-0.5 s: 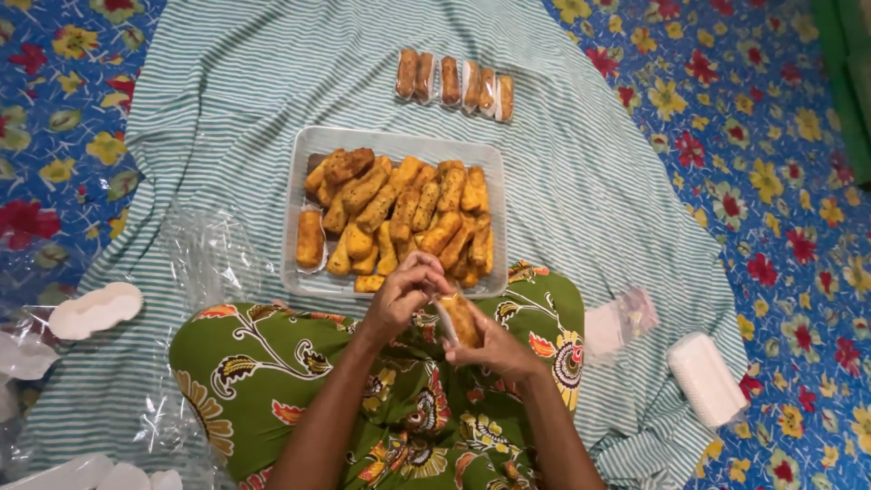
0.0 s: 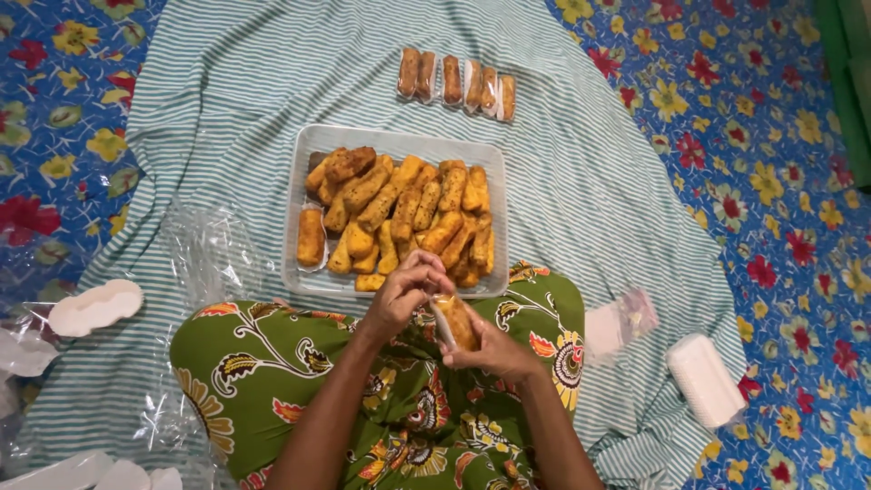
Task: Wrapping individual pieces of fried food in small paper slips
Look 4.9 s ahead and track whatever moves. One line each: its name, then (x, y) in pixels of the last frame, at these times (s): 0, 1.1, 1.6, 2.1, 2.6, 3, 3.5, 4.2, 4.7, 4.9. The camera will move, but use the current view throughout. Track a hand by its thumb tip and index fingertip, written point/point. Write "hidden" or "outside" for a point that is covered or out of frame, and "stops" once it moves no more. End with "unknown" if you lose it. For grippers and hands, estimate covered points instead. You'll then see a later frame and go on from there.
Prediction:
left hand: (425, 298)/(448, 292) (425, 303)/(444, 301) (433, 294)/(450, 288) (433, 284)/(438, 285) (442, 296)/(443, 293) (445, 296)/(450, 289) (443, 285)/(448, 274) (435, 280)/(444, 278) (429, 291)/(446, 280) (436, 280)/(442, 283)
right hand: (446, 369)/(449, 302) (450, 367)/(452, 302) (450, 360)/(452, 298) (450, 362)/(451, 297) (452, 364)/(451, 300) (453, 360)/(453, 296) (457, 356)/(458, 296) (450, 357)/(466, 293) (447, 362)/(461, 295) (444, 360)/(457, 297)

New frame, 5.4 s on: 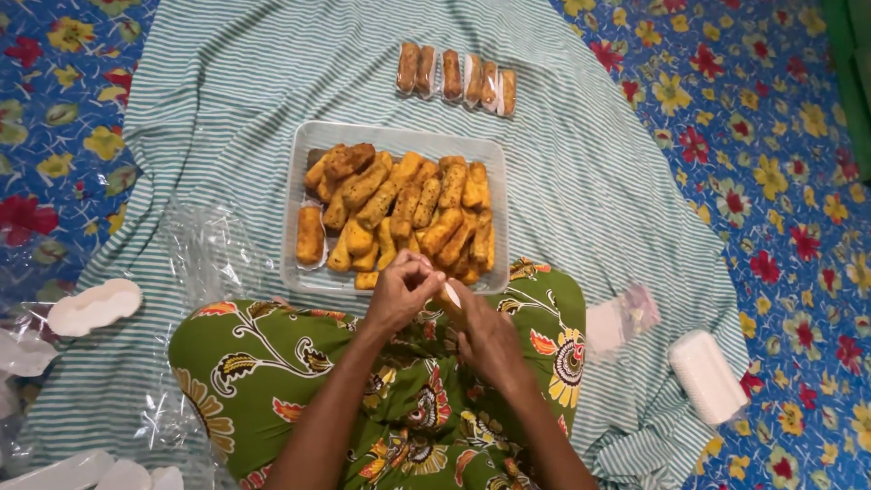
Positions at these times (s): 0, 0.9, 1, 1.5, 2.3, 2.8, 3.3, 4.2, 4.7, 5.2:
fried snack in paper liner and clear wrapper: (450, 301) (458, 315) (462, 314) (463, 312) (461, 311) (461, 316) (463, 314) (468, 301) (493, 279) (473, 258)
left hand: (442, 276)/(434, 279) (418, 261)/(421, 264) (419, 271)/(428, 266) (441, 286)/(447, 280) (434, 274)/(436, 273) (439, 282)/(438, 283) (448, 292)/(449, 287) (429, 265)/(429, 264) (470, 323)/(469, 294) (458, 297)/(457, 278)
right hand: (461, 340)/(454, 283) (444, 357)/(453, 299) (441, 355)/(466, 300) (450, 353)/(456, 290) (450, 353)/(454, 292) (449, 357)/(455, 294) (452, 355)/(453, 296) (454, 340)/(462, 288) (483, 293)/(490, 272) (463, 296)/(475, 253)

